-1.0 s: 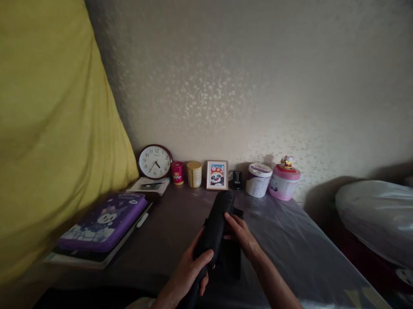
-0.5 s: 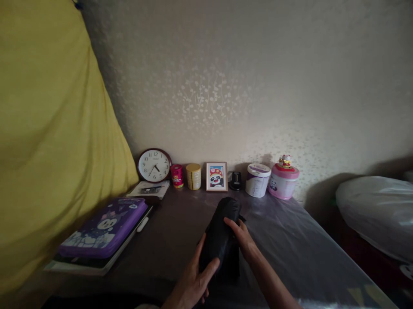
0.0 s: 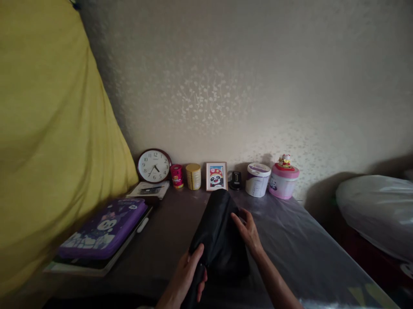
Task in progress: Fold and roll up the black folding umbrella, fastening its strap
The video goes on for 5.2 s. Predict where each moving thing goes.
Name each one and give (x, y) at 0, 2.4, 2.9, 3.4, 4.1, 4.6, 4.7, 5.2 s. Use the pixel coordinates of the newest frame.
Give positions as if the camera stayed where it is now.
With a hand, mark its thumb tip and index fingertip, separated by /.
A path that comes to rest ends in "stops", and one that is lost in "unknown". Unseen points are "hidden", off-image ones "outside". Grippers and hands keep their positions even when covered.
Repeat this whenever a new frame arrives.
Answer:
black folding umbrella: (216, 235) (230, 231) (227, 235) (218, 234) (211, 237) (219, 250) (220, 251) (227, 253)
left hand: (202, 242)/(209, 265) (203, 274)/(193, 294) (211, 270)/(208, 273) (198, 267)/(196, 251) (203, 270)/(201, 266) (204, 283)/(201, 261) (204, 285)/(199, 260) (209, 291)/(203, 263)

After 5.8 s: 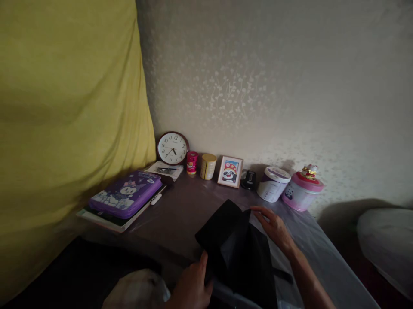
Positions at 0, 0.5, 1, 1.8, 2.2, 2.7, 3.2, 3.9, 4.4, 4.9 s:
black folding umbrella: (236, 250) (238, 250) (236, 249) (238, 252) (237, 257) (238, 259) (240, 257) (239, 256) stops
left hand: (209, 280)/(208, 251) (210, 284)/(210, 251) (208, 284)/(205, 253) (207, 286)/(216, 250) (207, 287)/(215, 250) (210, 287)/(214, 250) (213, 284)/(214, 252) (214, 282)/(213, 251) (213, 287)/(212, 251) (212, 286)/(223, 255)
right hand: (255, 214)/(251, 210) (240, 208)/(233, 199) (237, 205)/(239, 208) (234, 210)/(231, 210) (224, 228)/(222, 227) (238, 214)/(235, 214) (275, 241)/(263, 234) (242, 217)/(236, 216) (227, 219)/(222, 218) (227, 220)/(221, 217)

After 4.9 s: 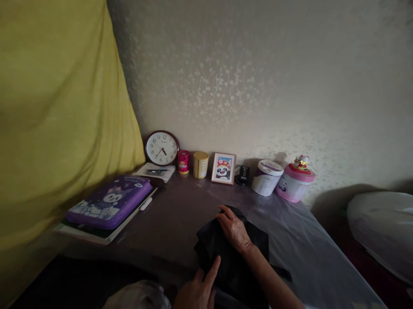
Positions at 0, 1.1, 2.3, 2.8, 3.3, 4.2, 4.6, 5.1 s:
black folding umbrella: (232, 257) (231, 258) (229, 241) (229, 238) (226, 237) stops
left hand: (208, 291)/(218, 257) (208, 290)/(211, 255) (207, 269)/(206, 243) (209, 261)/(208, 236) (209, 263)/(209, 237) (210, 265)/(213, 237) (210, 264)/(210, 237) (210, 265)/(209, 237)
right hand: (221, 219)/(216, 217) (220, 228)/(215, 226) (264, 248)/(252, 243) (248, 218)/(242, 216) (221, 208)/(216, 206) (222, 220)/(217, 218) (228, 203)/(225, 200) (216, 210)/(213, 210)

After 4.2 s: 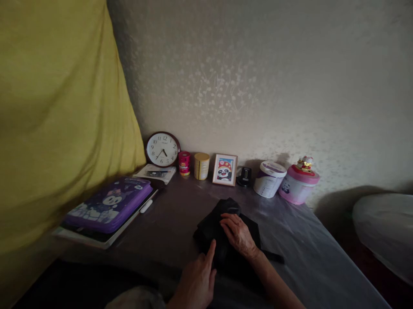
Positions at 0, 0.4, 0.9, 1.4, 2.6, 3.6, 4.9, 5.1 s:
right hand: (223, 223)/(219, 221) (230, 206)/(227, 202) (217, 213)/(214, 213) (265, 233)/(258, 227) (237, 216)/(232, 214) (218, 215)/(214, 213) (247, 217)/(242, 213) (263, 235)/(255, 229)

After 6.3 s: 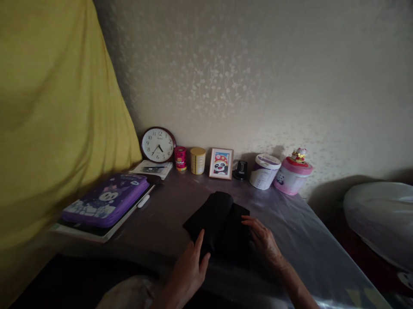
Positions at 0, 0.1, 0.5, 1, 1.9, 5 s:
black folding umbrella: (219, 228) (220, 228) (219, 230) (217, 232) (217, 231) (225, 238)
right hand: (250, 228)/(242, 224) (248, 225)/(240, 221) (231, 206)/(225, 204) (211, 203)/(206, 203) (211, 218)/(208, 217) (232, 208)/(227, 206)

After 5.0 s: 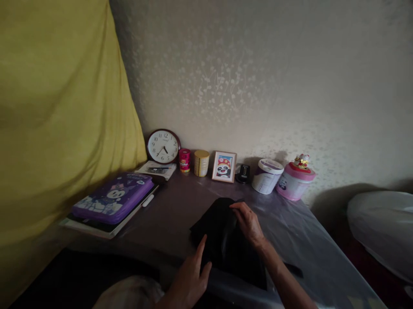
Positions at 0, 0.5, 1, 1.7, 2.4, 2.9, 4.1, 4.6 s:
right hand: (235, 210)/(230, 209) (215, 207)/(210, 207) (212, 209)/(208, 209) (228, 204)/(224, 200) (258, 219)/(254, 216) (262, 246)/(255, 237) (253, 229)/(245, 225) (222, 207)/(215, 205)

